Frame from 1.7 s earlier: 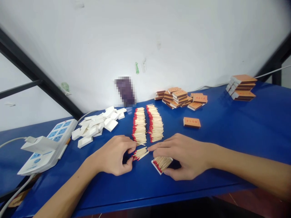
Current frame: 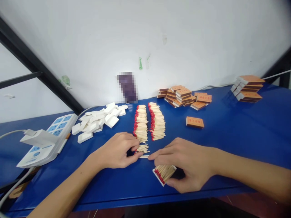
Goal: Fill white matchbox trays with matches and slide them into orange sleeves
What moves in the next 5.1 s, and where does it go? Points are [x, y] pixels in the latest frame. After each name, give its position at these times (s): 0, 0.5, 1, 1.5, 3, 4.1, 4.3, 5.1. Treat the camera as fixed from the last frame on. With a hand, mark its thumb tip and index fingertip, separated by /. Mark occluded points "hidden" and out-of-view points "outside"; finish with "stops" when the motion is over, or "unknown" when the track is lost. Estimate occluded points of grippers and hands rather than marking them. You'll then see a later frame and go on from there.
small bunch of red-tipped matches: [142, 150] [143, 151] [142, 150] [143, 152] [144, 159] stops
left hand: [140, 153]/[132, 155] [141, 154]/[132, 155] [139, 151]/[130, 152] [140, 150]/[131, 152] [142, 150]/[132, 152] [141, 150]/[140, 149] [142, 150]/[140, 149] [139, 147]/[140, 149]

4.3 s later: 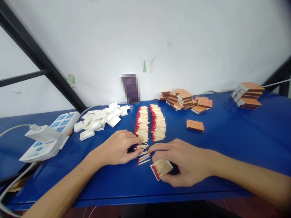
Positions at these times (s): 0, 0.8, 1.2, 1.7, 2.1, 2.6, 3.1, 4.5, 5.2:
left hand: [143, 150]/[141, 149] [140, 147]/[141, 149] [142, 148]/[143, 149] [141, 150]/[144, 147] [141, 151]/[145, 148] [142, 152]/[146, 151] [145, 158]/[151, 163] [145, 155]/[146, 159] [136, 152]/[140, 154]

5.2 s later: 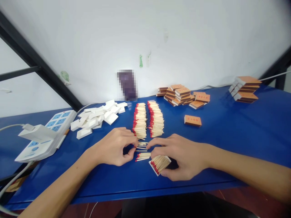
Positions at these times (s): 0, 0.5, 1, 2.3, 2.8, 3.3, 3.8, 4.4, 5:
white matchbox tray with matches: [160, 164] [160, 165] [160, 165] [160, 163] [162, 160] [162, 163] [162, 163] [162, 161] [162, 158]
small bunch of red-tipped matches: [143, 156] [143, 156] [143, 156] [143, 156] [144, 153] [143, 154] [143, 153] [142, 152] [142, 148]
left hand: [134, 148]/[138, 151] [137, 151]/[139, 152] [139, 150]/[139, 154] [139, 146]/[142, 150] [141, 154]/[145, 151] [141, 157]/[143, 152] [141, 157]/[141, 154] [139, 154]/[140, 156] [141, 150]/[141, 152]
right hand: [164, 174]/[156, 162] [165, 173]/[155, 162] [166, 174]/[156, 165] [164, 173]/[155, 161] [165, 169]/[158, 159] [166, 173]/[157, 161] [166, 173]/[157, 162] [166, 173]/[158, 161] [164, 167]/[159, 158]

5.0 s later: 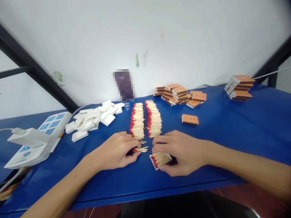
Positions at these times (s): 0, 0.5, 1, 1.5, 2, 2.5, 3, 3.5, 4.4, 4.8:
white matchbox tray with matches: [161, 159] [159, 160] [159, 160] [159, 160] [159, 160] [159, 160] [159, 160] [150, 159] stops
small bunch of red-tipped matches: [140, 150] [140, 149] [140, 149] [140, 148] [141, 147] [141, 148] [142, 148] [148, 155] hidden hidden
left hand: [139, 151]/[139, 153] [140, 150]/[138, 152] [139, 149]/[138, 151] [139, 149]/[139, 149] [140, 148]/[138, 149] [139, 149]/[137, 150] [139, 149]/[138, 149] [145, 157]/[144, 158] [143, 163]/[145, 163] [144, 167]/[139, 158]
right hand: [163, 168]/[158, 158] [161, 176]/[152, 153] [157, 172]/[147, 148] [158, 170]/[146, 150] [159, 160]/[147, 147] [160, 157]/[151, 149] [161, 158]/[154, 151] [156, 171]/[160, 156] [155, 173]/[159, 155] [155, 173]/[157, 154]

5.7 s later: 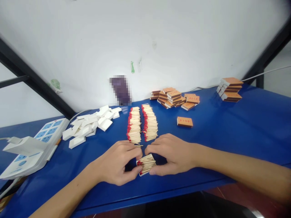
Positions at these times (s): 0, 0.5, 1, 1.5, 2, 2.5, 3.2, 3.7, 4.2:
left hand: [140, 166]/[137, 165] [142, 171]/[144, 161] [143, 166]/[144, 165] [143, 165]/[148, 166] [145, 166]/[148, 163] [145, 165]/[149, 158] [145, 164]/[147, 163] [145, 165]/[150, 160] [146, 164]/[149, 159]
right hand: [150, 175]/[151, 159] [150, 161]/[157, 160] [151, 162]/[157, 158] [153, 156]/[159, 158] [152, 163]/[158, 158] [155, 159]/[160, 157] [150, 165]/[157, 158] [153, 160]/[158, 159] [152, 159]/[157, 158]

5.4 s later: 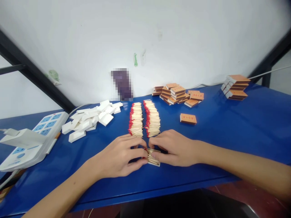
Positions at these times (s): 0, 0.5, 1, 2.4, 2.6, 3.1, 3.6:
left hand: [147, 159]/[147, 159] [146, 159]/[147, 160] [146, 160]/[148, 158] [138, 143]/[140, 143] [137, 143]/[138, 142] stops
right hand: [153, 156]/[159, 154] [155, 153]/[158, 154] [155, 154]/[158, 154] [151, 156]/[158, 155] [151, 159]/[159, 155] [151, 161]/[146, 148] [148, 165]/[141, 144]

